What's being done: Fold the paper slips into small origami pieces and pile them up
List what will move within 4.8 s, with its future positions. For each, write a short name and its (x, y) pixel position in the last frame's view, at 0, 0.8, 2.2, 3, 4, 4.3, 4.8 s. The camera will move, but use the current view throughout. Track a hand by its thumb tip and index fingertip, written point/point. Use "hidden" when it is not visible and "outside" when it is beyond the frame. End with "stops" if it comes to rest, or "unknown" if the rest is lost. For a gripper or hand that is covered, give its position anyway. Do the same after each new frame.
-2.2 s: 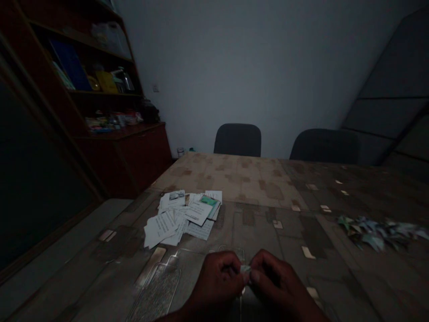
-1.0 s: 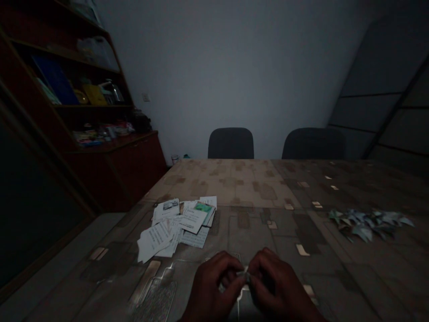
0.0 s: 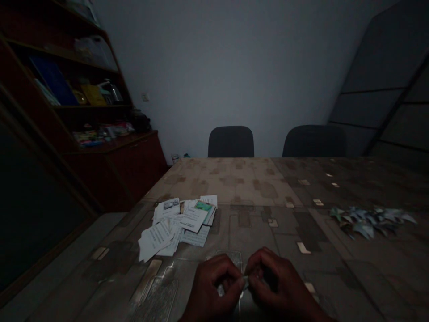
small folded paper slip: (244, 283) (246, 271) (246, 285) (245, 260) (246, 266) stops
left hand: (242, 279)/(240, 292) (237, 269)/(242, 261) (237, 282)/(241, 289) (246, 269)/(237, 268) (243, 275)/(241, 270) (245, 274)/(241, 265) (246, 268)/(238, 267)
right hand: (255, 281)/(250, 280) (248, 266)/(252, 265) (257, 281)/(255, 286) (252, 260)/(259, 270) (251, 271)/(245, 261) (248, 271)/(244, 264) (248, 271)/(244, 265)

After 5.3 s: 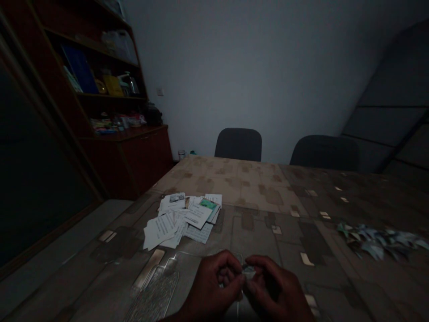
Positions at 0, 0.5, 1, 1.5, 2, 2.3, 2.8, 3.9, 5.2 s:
left hand: (243, 280)/(239, 279) (244, 275)/(236, 277) (246, 272)/(235, 274) (246, 269)/(235, 271) (247, 273)/(236, 276) (246, 276)/(237, 277) (246, 268)/(238, 273) (247, 277)/(239, 275) (242, 274)/(249, 265)
right hand: (248, 280)/(245, 265) (250, 282)/(244, 264) (252, 281)/(244, 264) (252, 279)/(243, 262) (253, 283)/(245, 264) (254, 280)/(244, 264) (252, 280)/(247, 264) (251, 275)/(247, 269) (253, 275)/(252, 278)

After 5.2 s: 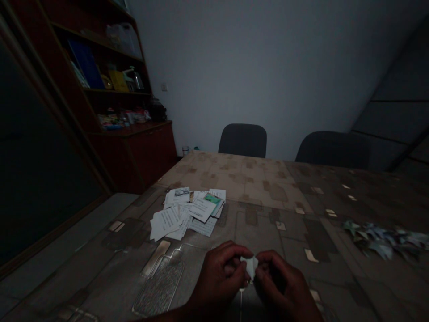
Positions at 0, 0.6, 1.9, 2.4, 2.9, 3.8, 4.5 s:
small folded paper slip: (250, 267) (254, 268) (251, 268) (254, 266) (253, 266) (254, 272) (255, 275)
left hand: (245, 267)/(253, 259) (249, 270)/(251, 259) (250, 271)/(251, 261) (254, 279)/(253, 258) (253, 280)/(253, 259) (247, 283)/(257, 258) (256, 283)/(259, 264)
right hand: (257, 268)/(255, 271) (255, 268)/(249, 261) (261, 269)/(255, 268) (261, 264)/(259, 271) (262, 263)/(259, 270) (264, 274)/(256, 271) (263, 275)/(254, 272)

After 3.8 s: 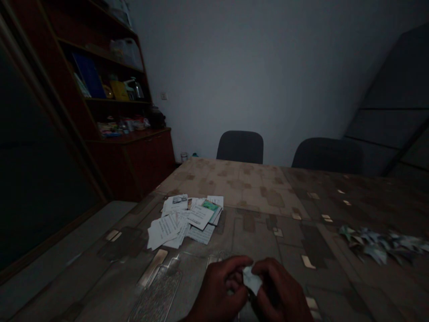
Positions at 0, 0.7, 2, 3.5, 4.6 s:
left hand: (245, 292)/(255, 266) (253, 291)/(257, 272) (256, 295)/(249, 260) (248, 292)/(253, 273) (244, 290)/(257, 278)
right hand: (261, 282)/(253, 279) (261, 283)/(252, 279) (263, 284)/(253, 276) (264, 290)/(253, 283) (259, 287)/(252, 281)

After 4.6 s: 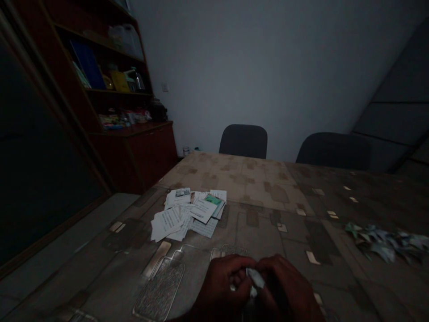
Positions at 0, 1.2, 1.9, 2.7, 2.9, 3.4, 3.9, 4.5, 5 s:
small folded paper slip: (255, 280) (254, 294) (253, 286) (256, 289) (253, 284) (252, 286) stops
left hand: (247, 283)/(260, 272) (252, 286)/(257, 285) (259, 270)/(247, 274) (255, 277)/(247, 281) (254, 273)/(246, 278) (253, 271)/(250, 278) (253, 276)/(252, 281) stops
right hand: (263, 281)/(256, 275) (262, 275)/(261, 288) (257, 272)/(259, 278) (262, 269)/(260, 275) (262, 280)/(261, 281) (261, 271)/(261, 285) (256, 276)/(257, 279) (258, 269)/(258, 279) (256, 274)/(259, 280)

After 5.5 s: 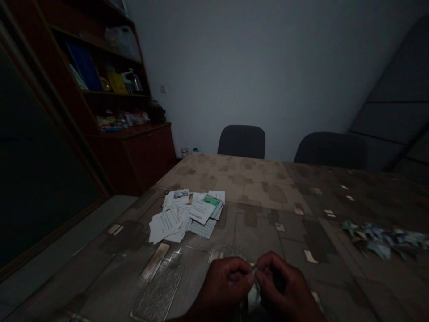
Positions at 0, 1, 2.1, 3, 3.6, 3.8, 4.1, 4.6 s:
small folded paper slip: (253, 290) (251, 281) (250, 271) (249, 273) (248, 271) (249, 274) (251, 271) (252, 271)
left hand: (257, 278)/(255, 281) (255, 285)/(251, 275) (248, 284)/(249, 247) (249, 286)/(247, 244) (252, 280)/(245, 243) (257, 280)/(248, 248) (259, 272)/(250, 280) (259, 270)/(247, 279)
right hand: (254, 273)/(259, 280) (257, 272)/(257, 282) (253, 272)/(254, 279) (256, 271)/(255, 276) (250, 275)/(250, 271) (253, 271)/(254, 279) (255, 269)/(256, 276) (256, 266)/(255, 272)

